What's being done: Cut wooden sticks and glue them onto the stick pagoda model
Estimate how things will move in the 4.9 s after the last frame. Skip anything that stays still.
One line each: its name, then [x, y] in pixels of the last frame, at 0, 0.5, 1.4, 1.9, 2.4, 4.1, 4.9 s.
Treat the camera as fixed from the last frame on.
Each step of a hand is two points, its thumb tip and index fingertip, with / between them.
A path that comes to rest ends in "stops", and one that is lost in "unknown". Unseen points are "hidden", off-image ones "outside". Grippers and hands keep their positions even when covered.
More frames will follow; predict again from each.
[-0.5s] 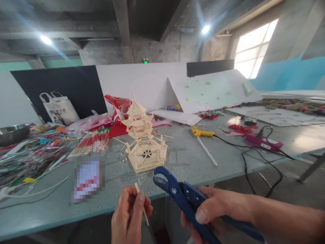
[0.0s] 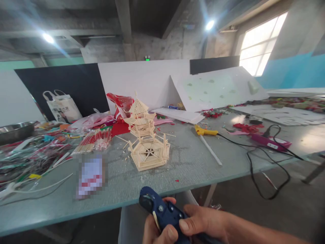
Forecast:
blue cutting pliers: [167, 216] [171, 213] [175, 180] [189, 194] [183, 206] [179, 204] [179, 201]
short wooden stick: hidden hidden [146, 204] [156, 189] [154, 187] [158, 189] [158, 189]
right hand: [183, 227]/[174, 237] outside/[171, 207] [163, 201]/[165, 189] [195, 214]/[192, 212] [195, 226]/[183, 210] [197, 229]/[181, 211] [197, 223]/[184, 211]

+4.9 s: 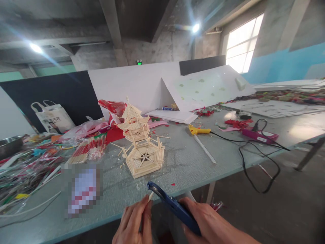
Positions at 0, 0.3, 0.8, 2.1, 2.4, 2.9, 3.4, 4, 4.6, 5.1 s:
blue cutting pliers: [174, 206] [173, 206] [174, 199] [185, 158] [184, 157] [167, 138] [170, 144] stops
short wooden stick: [151, 196] [150, 196] [150, 191] hidden hidden hidden [144, 139] stops
left hand: [147, 205]/[149, 200] [146, 204]/[149, 200] [147, 200]/[149, 194] [145, 150]/[148, 155] [144, 151]/[147, 157] [143, 135]/[143, 133] [143, 144]/[144, 143] [141, 147]/[144, 145] stops
right hand: [192, 227]/[179, 215] [191, 226]/[180, 217] [187, 218]/[185, 217] [186, 172]/[193, 175] [184, 172]/[197, 178] [176, 148]/[179, 145] [180, 156]/[183, 154] [181, 157]/[185, 159] [181, 158]/[183, 158] [181, 158]/[183, 158]

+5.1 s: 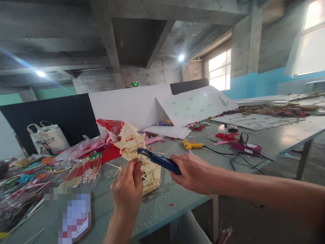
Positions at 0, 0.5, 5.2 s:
blue cutting pliers: [162, 162] [155, 135] [160, 141]
left hand: [138, 165]/[139, 162] [135, 136]/[135, 137] [145, 171]/[144, 175]
right hand: [173, 174]/[175, 173] [159, 141]/[163, 142] [162, 149]/[164, 147]

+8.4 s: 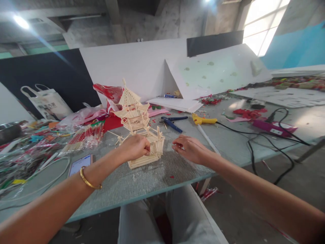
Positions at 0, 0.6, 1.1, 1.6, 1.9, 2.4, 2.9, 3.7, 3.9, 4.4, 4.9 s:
short wooden stick: hidden hidden hidden [131, 205] [146, 182] [154, 169] [156, 168] [156, 172] stops
yellow hot glue gun: [202, 121] [202, 121] [198, 119] [210, 106] [211, 135] [203, 173] [200, 173] [201, 177] [201, 178] [200, 179] [199, 177]
right hand: [174, 147]/[174, 148] [188, 117]/[190, 116] [199, 120]/[199, 118] [207, 108]/[209, 117] [211, 146]/[203, 146] [206, 197]/[205, 180] [204, 199]/[203, 180] [202, 204]/[205, 183] [203, 208]/[206, 186] [203, 205]/[206, 189] [203, 204]/[207, 189]

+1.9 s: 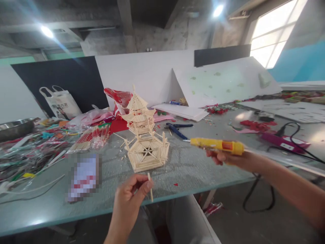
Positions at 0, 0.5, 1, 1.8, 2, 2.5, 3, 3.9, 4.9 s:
short wooden stick: [150, 187] [159, 174] [161, 174] [161, 177] [161, 178] [160, 177] [159, 177] [156, 177] [139, 158]
yellow hot glue gun: [217, 145] [210, 181] [207, 182] [207, 186] [207, 187] [207, 188] [205, 185] [205, 180] [203, 188]
left hand: [151, 181]/[151, 185] [159, 177]/[158, 179] [160, 178]/[160, 178] [159, 181]/[160, 182] [159, 182]/[160, 182] [158, 181]/[160, 181] [158, 181]/[159, 181] [157, 183]/[155, 182] [133, 154]/[131, 154]
right hand: [217, 155]/[209, 155] [213, 207]/[211, 190] [210, 209]/[209, 190] [208, 214]/[210, 193] [208, 218]/[211, 196] [209, 215]/[212, 200] [209, 213]/[213, 200] [207, 205]/[210, 195] [203, 214]/[202, 194]

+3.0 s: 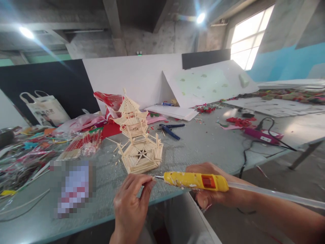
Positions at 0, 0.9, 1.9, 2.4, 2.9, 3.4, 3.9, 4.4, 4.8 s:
short wooden stick: [153, 178] [151, 178] [133, 161] [135, 159] [136, 160] hidden hidden hidden hidden
yellow hot glue gun: [196, 181] [195, 177] [193, 184] [193, 179] [190, 175] [195, 128] [196, 133] hidden hidden
left hand: [153, 182]/[153, 182] [152, 184]/[150, 184] [127, 158]/[125, 158] [127, 157]/[127, 156] [128, 159]/[129, 156] [145, 143]/[144, 144] [151, 156]/[152, 159] [149, 161]/[150, 163] [147, 158]/[149, 161]
right hand: [201, 207]/[204, 194] [198, 200]/[202, 190] [195, 209]/[195, 190] [192, 203]/[194, 187] [187, 191]/[194, 181] [200, 133]/[201, 132] [197, 132]/[195, 127] [180, 132]/[178, 129] [178, 133]/[177, 130]

